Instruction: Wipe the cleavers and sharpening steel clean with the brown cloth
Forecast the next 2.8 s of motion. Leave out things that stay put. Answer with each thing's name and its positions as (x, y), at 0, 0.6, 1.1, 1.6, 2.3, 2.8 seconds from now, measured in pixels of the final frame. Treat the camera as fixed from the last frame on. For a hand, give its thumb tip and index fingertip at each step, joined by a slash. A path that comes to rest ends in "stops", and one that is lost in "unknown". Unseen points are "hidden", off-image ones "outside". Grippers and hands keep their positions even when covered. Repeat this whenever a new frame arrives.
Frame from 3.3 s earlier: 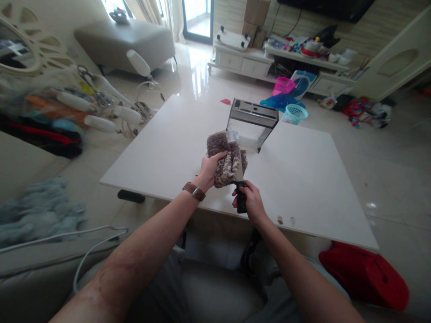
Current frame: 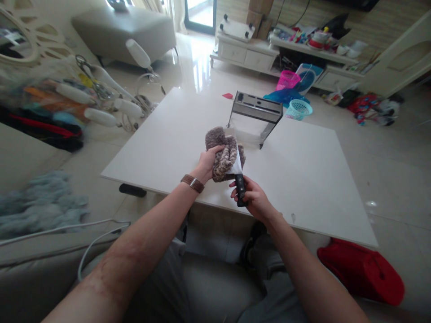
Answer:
brown fluffy cloth: hidden (223, 153) (221, 150) (237, 158) (243, 164) (228, 153)
steel cleaver with black handle: (238, 167) (239, 165) (245, 155) (238, 135) (251, 137) (255, 149)
right hand: (245, 200)/(235, 182) (240, 185)/(237, 181) (246, 175)/(246, 178) (245, 174)/(246, 178) (252, 171)/(251, 178) (257, 171)/(254, 174)

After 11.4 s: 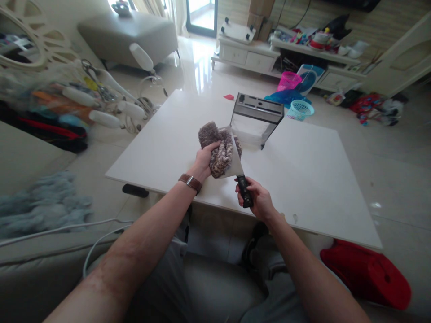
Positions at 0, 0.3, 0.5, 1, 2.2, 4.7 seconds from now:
right hand: (247, 188)/(238, 181) (247, 188)/(240, 180) (247, 197)/(239, 181) (246, 197)/(240, 181) (240, 182)/(242, 182) (245, 177)/(242, 183)

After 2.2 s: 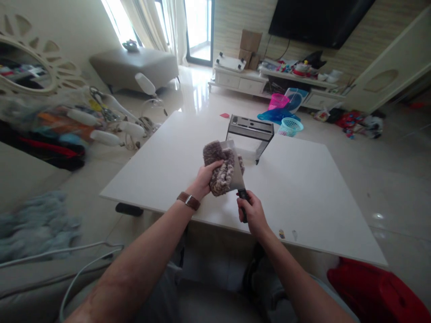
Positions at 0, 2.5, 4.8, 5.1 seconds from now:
brown fluffy cloth: (220, 167) hidden (200, 156) (235, 180)
steel cleaver with black handle: (236, 177) (235, 178) (227, 173) (240, 157)
right hand: (237, 198)/(239, 198) (241, 193)/(238, 200) (228, 204)/(232, 208) (235, 200)/(234, 196)

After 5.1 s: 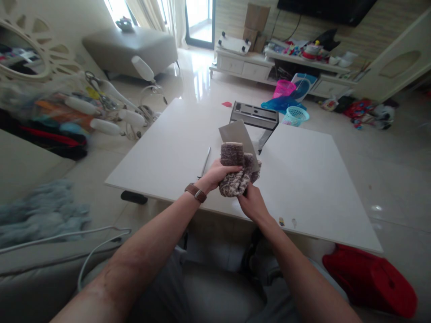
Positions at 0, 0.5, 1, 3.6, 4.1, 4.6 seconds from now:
brown fluffy cloth: (238, 169) (232, 169) (229, 163) hidden (246, 168) (255, 165)
steel cleaver with black handle: (243, 146) (246, 152) (244, 148) hidden (250, 176) (249, 207)
left hand: (244, 168)/(239, 161) (241, 169)/(237, 160) (236, 162)/(231, 155) unknown
right hand: (237, 189)/(236, 185) (239, 189)/(237, 185) (238, 189)/(237, 187) (253, 174)/(248, 179) (248, 173)/(241, 177) unknown

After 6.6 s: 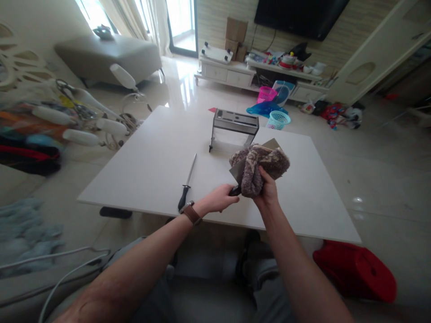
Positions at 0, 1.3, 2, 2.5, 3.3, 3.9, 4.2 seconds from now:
brown fluffy cloth: (259, 166) (244, 168) (257, 168) (245, 170) stops
steel cleaver with black handle: (255, 168) (256, 153) (250, 170) (255, 158) (258, 155) stops
left hand: (238, 200)/(235, 200) (239, 196)/(239, 195) (232, 202)/(227, 199) (232, 195)/(233, 195) (230, 192)/(230, 193) stops
right hand: (260, 166)/(258, 163) (239, 175)/(243, 166) (249, 171)/(256, 165) (240, 173)/(245, 168) stops

